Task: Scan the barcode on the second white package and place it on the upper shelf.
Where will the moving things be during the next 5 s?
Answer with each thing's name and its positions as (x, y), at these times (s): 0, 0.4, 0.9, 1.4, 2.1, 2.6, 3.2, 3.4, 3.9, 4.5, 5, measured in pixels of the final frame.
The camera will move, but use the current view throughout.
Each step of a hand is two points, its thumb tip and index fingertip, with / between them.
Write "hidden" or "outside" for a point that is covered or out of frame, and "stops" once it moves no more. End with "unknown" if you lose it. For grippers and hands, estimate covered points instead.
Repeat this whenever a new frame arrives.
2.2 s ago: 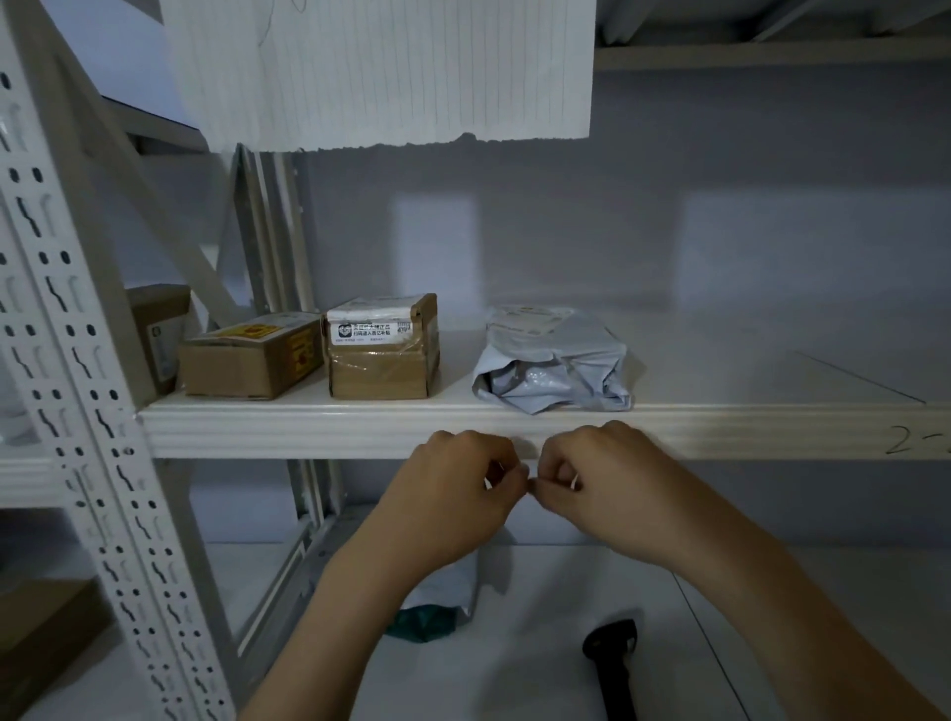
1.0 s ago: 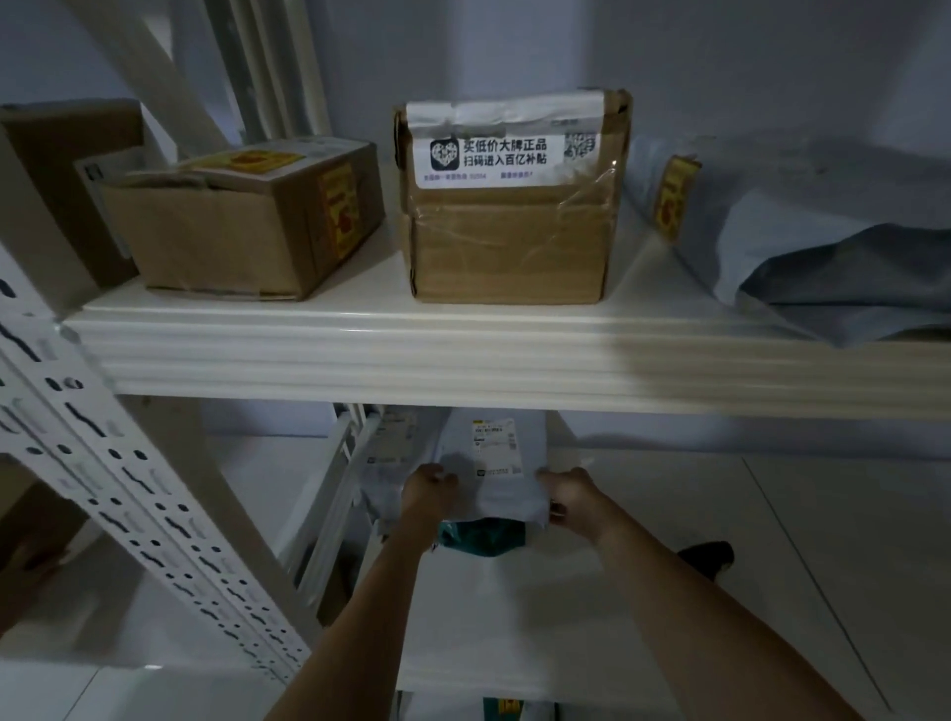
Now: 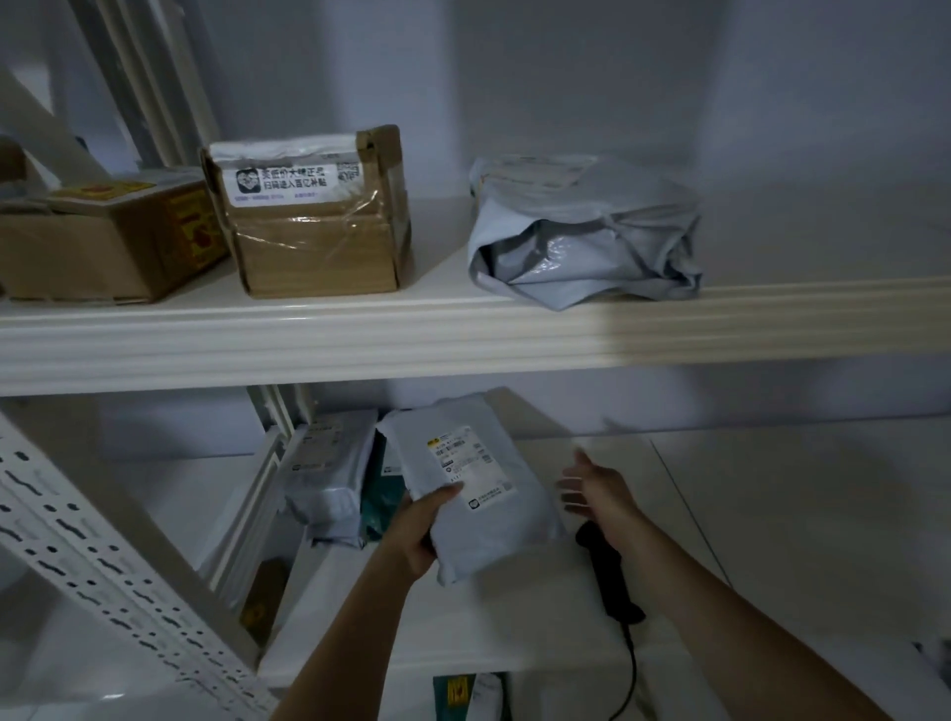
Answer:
flat white mailer package: (470, 483) (447, 515) (461, 544) (465, 522) (465, 522) (467, 520) (466, 519) (458, 519) (458, 528) (492, 520) (575, 532)
black corded barcode scanner: (606, 566) (607, 559) (602, 535) (547, 510) (519, 515) (524, 512) (533, 510) (558, 517) (582, 550) (596, 569) (596, 569)
left hand: (470, 491)/(463, 477) (448, 526)/(440, 507) (459, 561)/(442, 534) (473, 535)/(449, 507) (481, 532)/(454, 505) (481, 530)/(454, 503) (475, 532)/(453, 505) (468, 531)/(443, 505) (468, 539)/(443, 515) (494, 524)/(471, 502) (553, 505)/(553, 506)
right hand: (569, 455)/(557, 484) (582, 568)/(613, 553) (583, 536)/(591, 539) (533, 507)/(533, 518) (502, 511)/(503, 520) (507, 511)/(507, 517) (516, 505)/(514, 516) (539, 514)/(540, 522) (560, 563)/(581, 544) (575, 548)/(549, 482) (630, 581)/(605, 503)

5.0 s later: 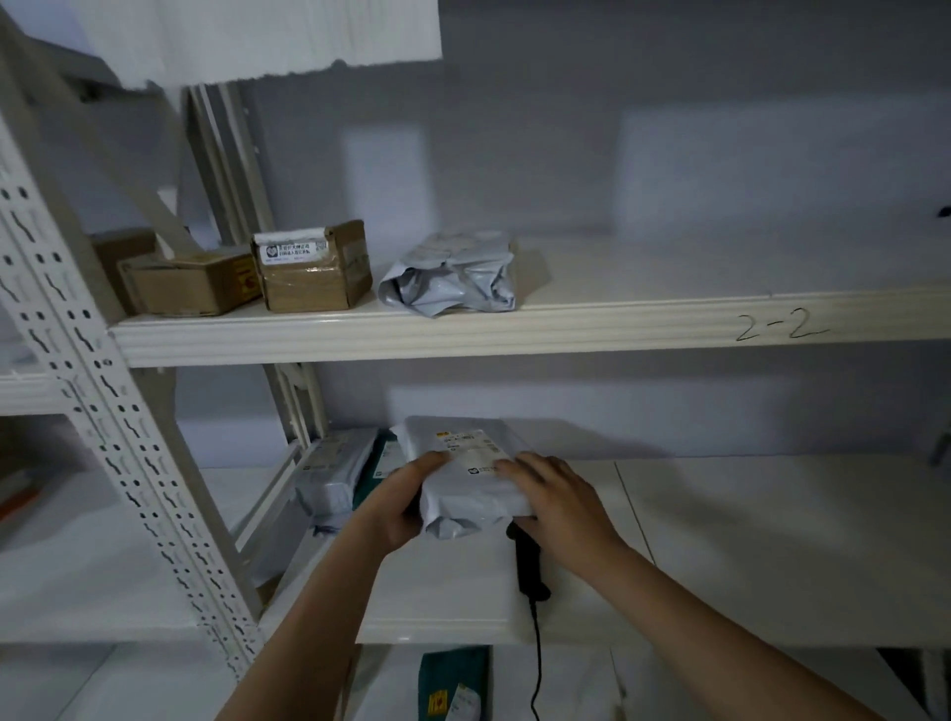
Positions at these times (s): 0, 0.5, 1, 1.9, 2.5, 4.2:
flat white mailer package: (465, 473) (513, 479) (693, 446) (833, 135) (653, 253) (677, 259)
left hand: (454, 456)/(462, 465) (448, 503)/(487, 434) (634, 488)/(662, 415) (780, 144)/(822, 71) (622, 298)/(636, 245) (535, 409)/(547, 417)
right hand: (517, 522)/(499, 464) (556, 494)/(547, 436) (760, 473)/(745, 429) (915, 138)/(895, 75) (692, 284)/(686, 234) (591, 387)/(599, 391)

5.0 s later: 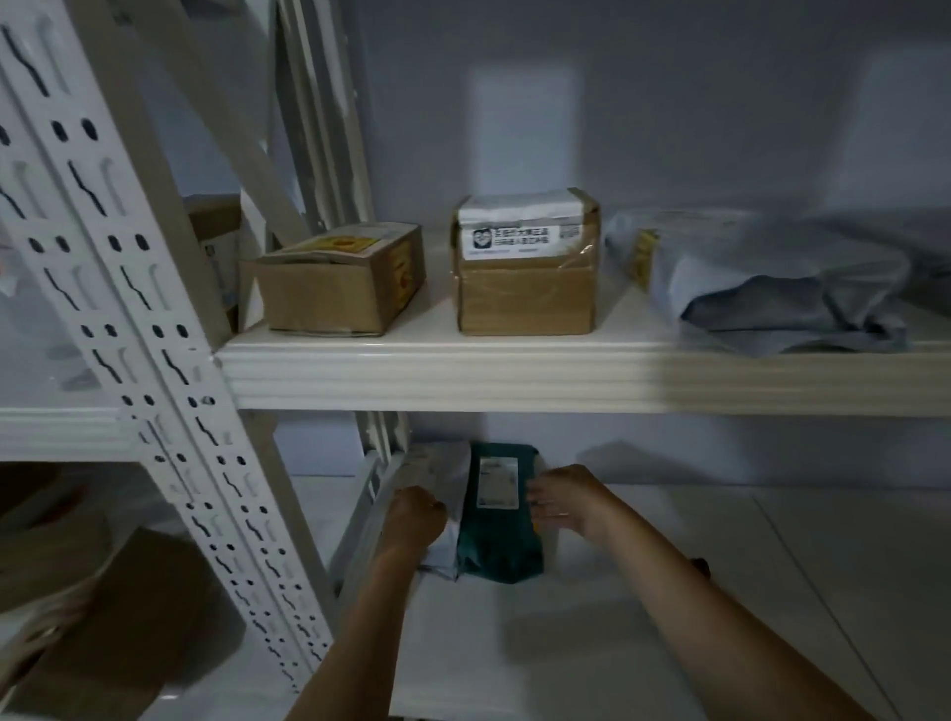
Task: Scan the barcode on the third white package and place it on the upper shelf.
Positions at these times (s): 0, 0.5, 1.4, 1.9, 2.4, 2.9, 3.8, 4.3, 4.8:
bulky white mailer package: (434, 488) (425, 503) (497, 482) (584, 532) (587, 550) (605, 544) (602, 537) (603, 545) (600, 545)
black corded barcode scanner: (698, 569) (698, 569) (698, 569) (689, 617) (698, 610) (709, 528) (679, 536) stops
left hand: (435, 502)/(440, 507) (414, 497)/(393, 488) (487, 470)/(473, 476) (578, 536)/(534, 511) (580, 564)/(535, 533) (609, 565)/(588, 535) (622, 555)/(579, 527) (622, 571)/(584, 539) (618, 569)/(582, 539)
right hand: (531, 484)/(527, 493) (463, 488)/(472, 487) (511, 483)/(511, 476) (675, 581)/(724, 576) (662, 595)/(690, 594) (667, 518)/(670, 529) (640, 530)/(644, 531) stops

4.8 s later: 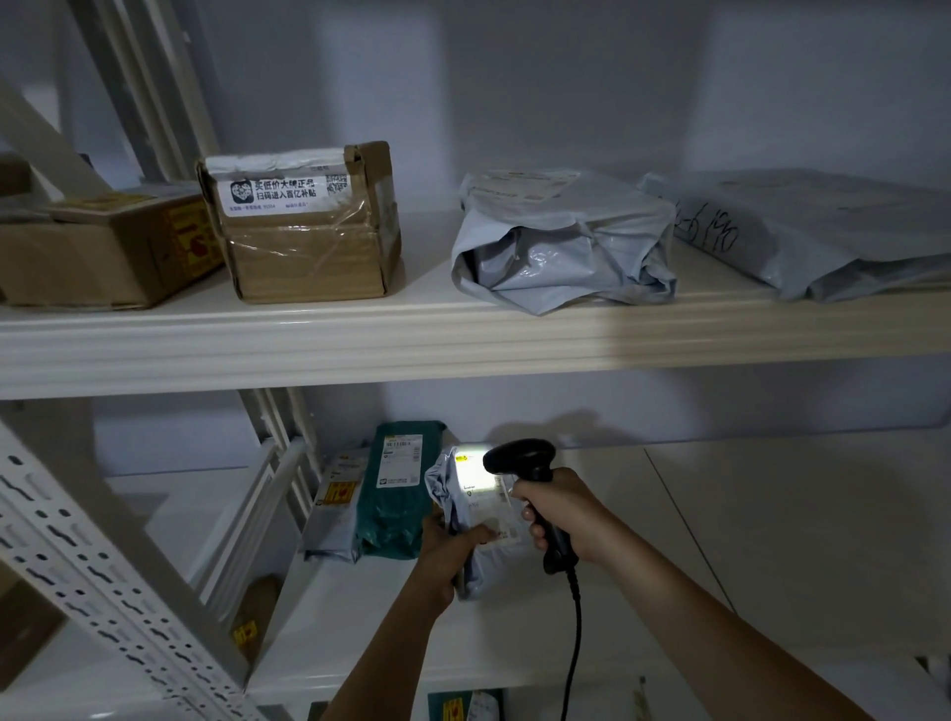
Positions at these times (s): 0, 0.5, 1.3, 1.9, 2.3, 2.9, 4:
bulky white mailer package: (483, 513) (480, 517) (480, 519) (481, 527) (491, 525) (565, 475) outside
black corded barcode scanner: (538, 498) (538, 498) (547, 500) (579, 568) (581, 571) (583, 579) (583, 579)
left hand: (499, 533)/(472, 509) (497, 537)/(476, 513) (489, 540)/(475, 516) (485, 546)/(474, 520) (503, 538)/(485, 517) (590, 468)/(570, 472) outside
right hand: (514, 494)/(515, 500) (514, 493)/(516, 501) (522, 497)/(524, 503) (566, 572)/(590, 547) (576, 544)/(601, 517) (652, 559)/(628, 459) outside

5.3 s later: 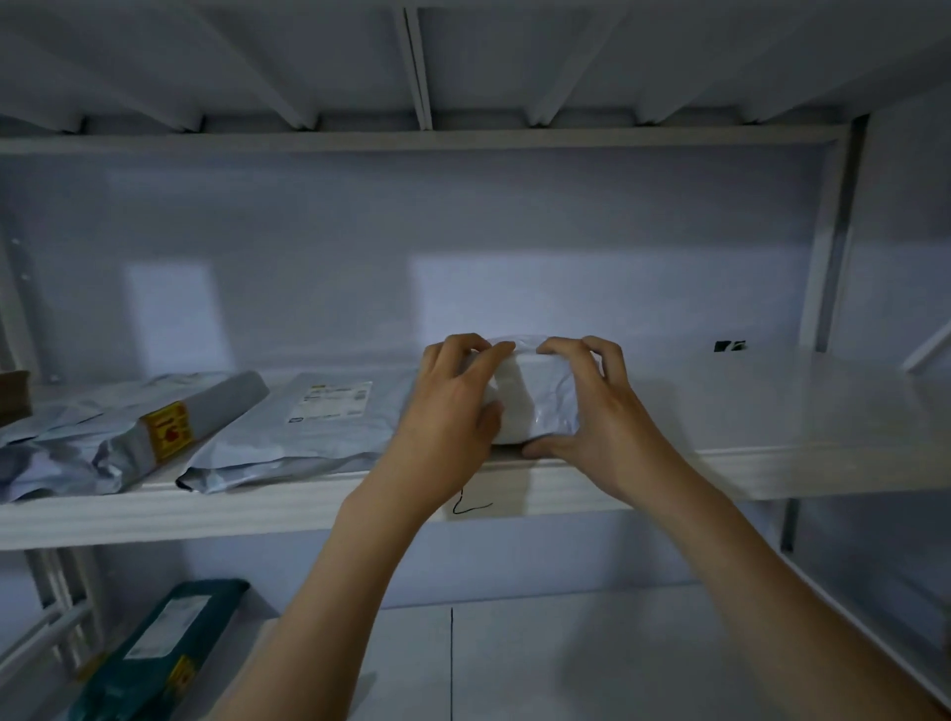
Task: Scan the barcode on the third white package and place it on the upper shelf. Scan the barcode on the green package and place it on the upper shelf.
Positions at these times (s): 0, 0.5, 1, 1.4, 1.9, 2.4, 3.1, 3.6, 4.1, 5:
green mailer package: (161, 648) (161, 648) (161, 648) (161, 648) (161, 648) (161, 648) (161, 648) (158, 660) (166, 671) (188, 707)
left hand: (488, 402)/(505, 339) (490, 404)/(514, 360) (507, 405)/(516, 362) (505, 413)/(513, 362) (224, 591)/(258, 542) outside (116, 689)/(118, 673) (108, 651)/(95, 640) (114, 653)/(116, 664) (137, 715)/(165, 696)
right hand: (522, 454)/(542, 352) (535, 412)/(537, 362) (538, 408)/(537, 359) (539, 416)/(541, 348) (232, 633)/(245, 534) outside/(133, 671) (203, 654)/(230, 623) (150, 651)/(187, 656) (145, 655)/(169, 673) outside

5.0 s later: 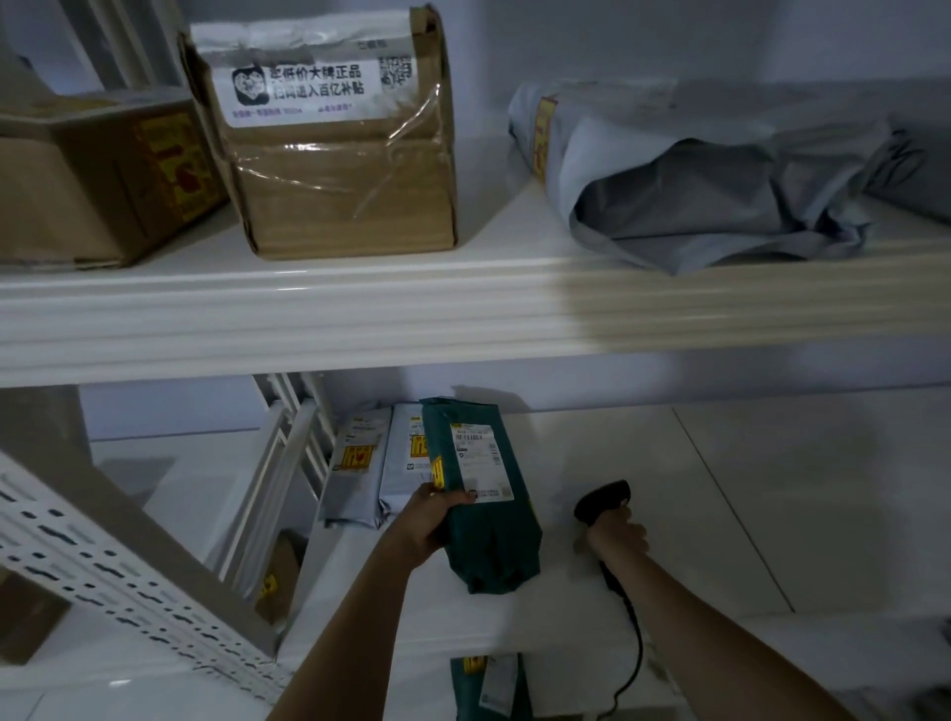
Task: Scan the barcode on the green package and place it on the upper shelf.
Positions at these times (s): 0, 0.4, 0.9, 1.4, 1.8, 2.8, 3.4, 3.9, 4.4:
green mailer package: (481, 492) (480, 496) (490, 476) (494, 476) (493, 477) (495, 488) (577, 461) (908, 518) outside
black corded barcode scanner: (606, 529) (606, 524) (568, 459) (543, 464) (545, 465) (587, 525) (625, 556) stops
left hand: (480, 504)/(475, 485) (480, 506)/(459, 489) (490, 496)/(469, 470) (499, 500)/(480, 471) (499, 500)/(482, 471) (500, 483)/(474, 476) (581, 434)/(539, 432) (903, 472)/(849, 470) outside
right hand: (571, 534)/(631, 509) (582, 522)/(602, 514) (545, 453)/(548, 467) (523, 453)/(525, 471) (526, 457)/(529, 473) (567, 531)/(591, 511) (656, 512)/(619, 433) outside outside

